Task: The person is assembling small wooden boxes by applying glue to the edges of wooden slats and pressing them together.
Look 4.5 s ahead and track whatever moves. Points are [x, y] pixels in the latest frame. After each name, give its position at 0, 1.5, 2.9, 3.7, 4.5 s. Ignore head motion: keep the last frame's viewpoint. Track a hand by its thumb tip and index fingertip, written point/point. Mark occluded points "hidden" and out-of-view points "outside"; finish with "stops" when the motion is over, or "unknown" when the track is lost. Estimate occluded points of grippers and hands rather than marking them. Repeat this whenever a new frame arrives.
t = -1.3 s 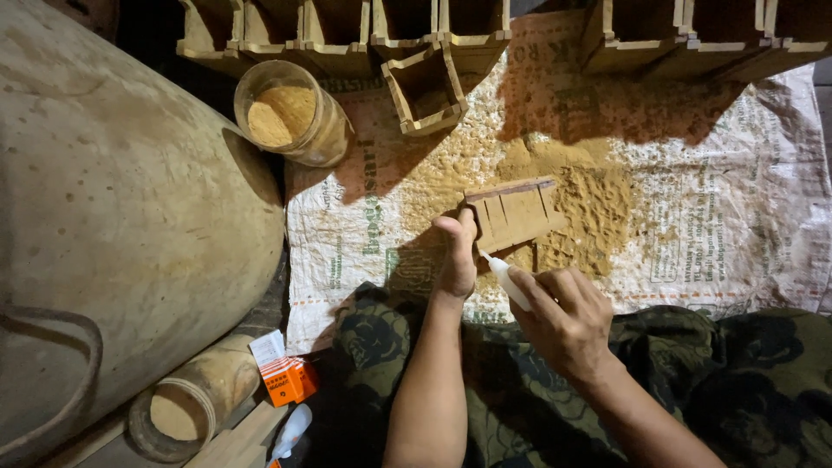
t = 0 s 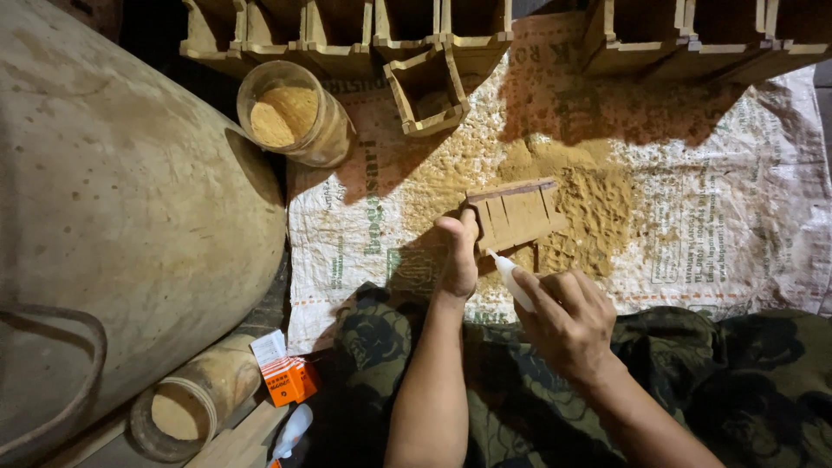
small white glue bottle: [515, 282] [523, 282] [546, 265] [520, 278] [520, 279]
left hand: [443, 209]/[482, 185] [467, 221]/[483, 199] [430, 219]/[486, 184] [425, 216]/[479, 182] [440, 219]/[481, 201]
right hand: [524, 285]/[517, 275] [515, 282]/[527, 271] [541, 273]/[548, 254] [529, 279]/[523, 274] [525, 281]/[520, 274]

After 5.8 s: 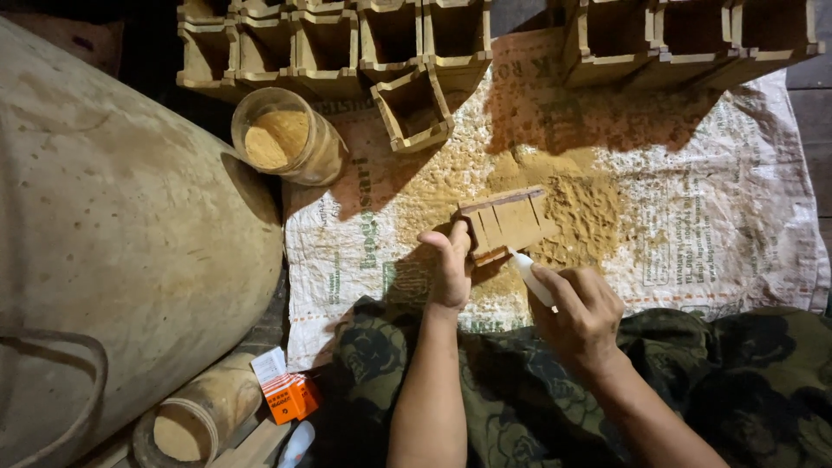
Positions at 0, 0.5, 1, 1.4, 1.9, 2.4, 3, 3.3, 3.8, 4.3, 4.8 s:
small grooved wooden box: [504, 224] [504, 225] [503, 225] [502, 226] [502, 226] [504, 226] [498, 227] [497, 227] [497, 227] [486, 236] [449, 244]
small white glue bottle: [533, 278] [543, 276] [552, 271] [560, 268] [568, 265] [578, 262] [578, 264] [575, 263] [596, 253] [698, 251] [654, 253]
left hand: [422, 231]/[480, 201] [424, 244]/[471, 216] [424, 243]/[471, 216] [426, 242]/[470, 216] [423, 246]/[466, 218] [426, 241]/[471, 216] [435, 236]/[470, 208] [435, 242]/[467, 219] [434, 244]/[468, 222] [495, 296]/[452, 222] [421, 262]/[421, 255]
right hand: [534, 280]/[535, 271] [542, 275]/[542, 269] [554, 268]/[553, 265] [557, 265]/[560, 261] [566, 261]/[567, 257] [575, 259]/[578, 253] [580, 259]/[579, 255] [578, 259]/[576, 259] [587, 253]/[599, 248] [681, 253]/[700, 252] [650, 260]/[663, 246]

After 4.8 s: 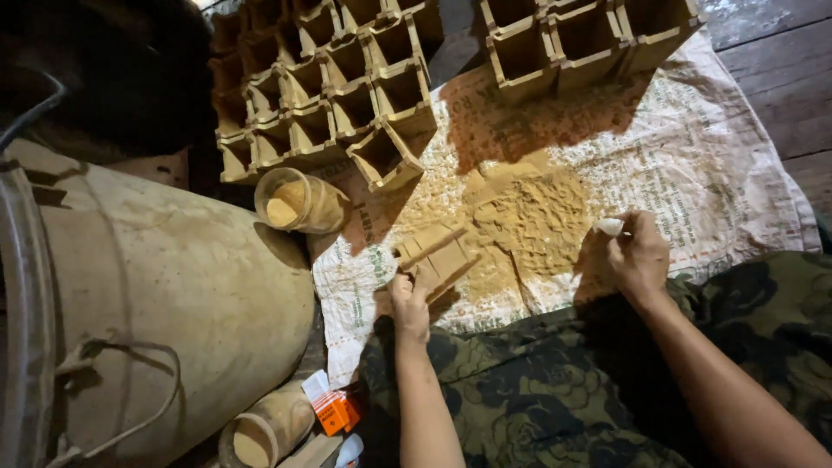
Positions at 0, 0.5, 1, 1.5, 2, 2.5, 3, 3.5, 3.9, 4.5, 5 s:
small grooved wooden box: [437, 259] [458, 274] [468, 276] [472, 278] [473, 269] [479, 275] [483, 274] [484, 276] [467, 270] stops
small white glue bottle: [612, 229] [595, 225] [595, 225] [595, 225] [595, 225] [595, 225] [595, 225] [595, 225] [595, 225] [597, 228] [533, 240]
left hand: [414, 278]/[414, 273] [429, 293]/[431, 284] [441, 294]/[448, 287] [444, 295]/[453, 288] [446, 288]/[449, 304] [452, 293]/[461, 287] [463, 293]/[470, 289] [458, 290]/[466, 291] [444, 285]/[451, 282] [436, 285]/[436, 275] [431, 280]/[445, 261]
right hand: [615, 236]/[622, 221] [626, 230]/[635, 203] [539, 266]/[522, 247] [524, 272]/[527, 269] [525, 254]/[525, 250] [517, 263]/[524, 247] [518, 254]/[527, 239] [525, 257]/[529, 239] [523, 282]/[509, 275] [598, 238]/[601, 230] [545, 251]/[544, 235]

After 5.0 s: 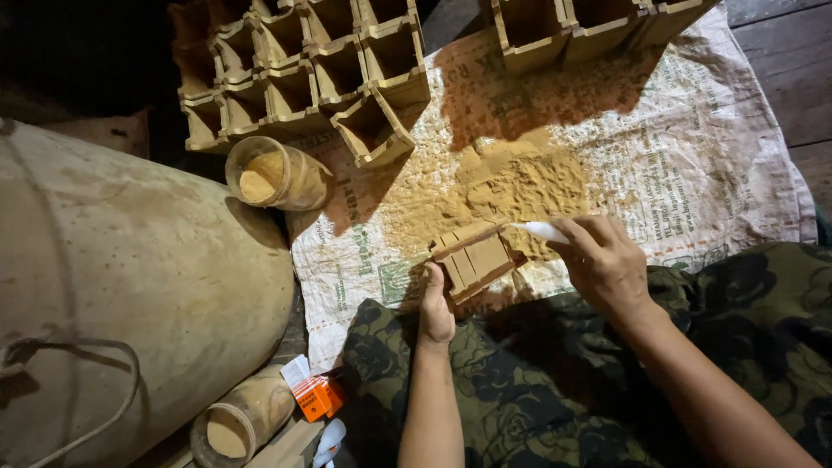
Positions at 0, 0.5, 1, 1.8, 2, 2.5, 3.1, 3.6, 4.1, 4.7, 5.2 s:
small grooved wooden box: [474, 259] [474, 259] [476, 259] [478, 260] [473, 260] [454, 248] [442, 246] [453, 246] [462, 248] [459, 245] [450, 247]
small white glue bottle: [546, 231] [543, 232] [542, 233] [544, 233] [563, 224] [608, 212] stops
left hand: [431, 267]/[445, 246] [427, 280]/[443, 264] [428, 280]/[443, 265] [429, 279]/[442, 262] [432, 264]/[448, 242] [410, 259]/[428, 256] [396, 248]/[418, 237] [415, 251]/[423, 237] [427, 258]/[427, 246] [423, 251]/[424, 240] [413, 250]/[419, 237]
right hand: [555, 241]/[555, 224] [556, 234]/[554, 225] [557, 231]/[555, 227] [559, 230]/[555, 230] [568, 224]/[572, 216] [610, 227]/[625, 213] [546, 262]/[550, 236] [532, 251]/[541, 250] [518, 253]/[516, 250] [525, 263]/[513, 261] [538, 250]/[534, 243]

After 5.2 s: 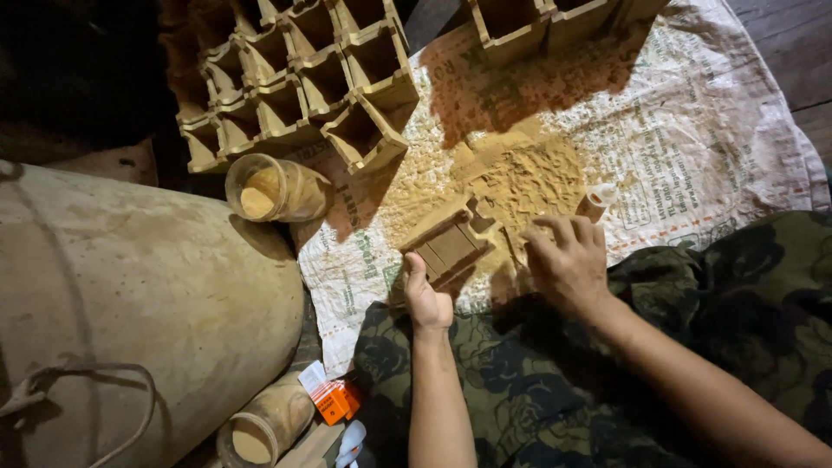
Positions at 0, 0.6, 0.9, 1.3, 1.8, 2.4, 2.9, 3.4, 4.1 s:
small white glue bottle: [601, 196] [601, 196] [601, 196] [601, 196] [601, 196] [601, 196] [601, 196] [596, 201] [525, 254]
right hand: [531, 239]/[526, 233] [514, 250]/[515, 247] [509, 255]/[498, 248] [511, 264]/[499, 243] [517, 260]/[489, 250] [520, 253]/[502, 234] [535, 272]/[520, 267] [594, 210]/[597, 187] [535, 255]/[532, 246]

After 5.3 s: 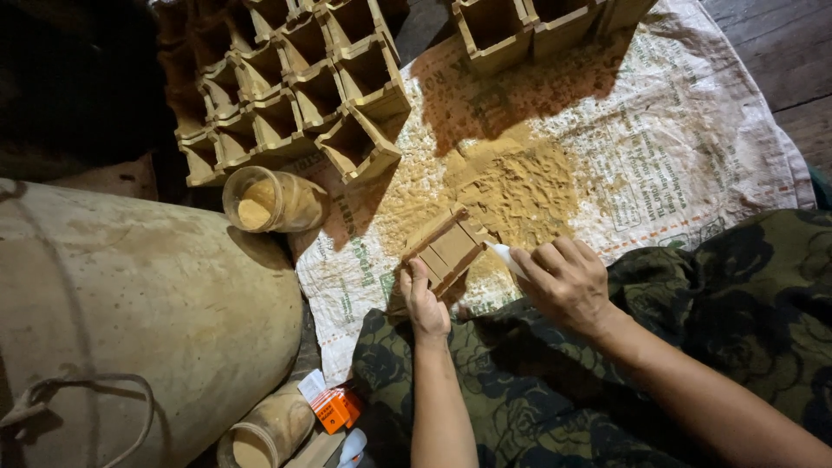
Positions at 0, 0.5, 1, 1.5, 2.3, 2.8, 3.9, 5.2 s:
small white glue bottle: [511, 260] [512, 259] [516, 257] [543, 234] [608, 204] [604, 203] stops
left hand: [416, 278]/[414, 267] [413, 276]/[415, 266] [410, 275]/[413, 266] [405, 263]/[414, 249] [459, 239]/[447, 232] [420, 266]/[435, 242] [423, 260]/[436, 260] [470, 266]/[473, 250]
right hand: [517, 263]/[517, 258] [520, 261]/[519, 259] [522, 263]/[522, 253] [548, 238]/[551, 228] [610, 218]/[617, 199] [606, 224]/[619, 183] [548, 248]/[541, 236] [552, 253]/[539, 241]

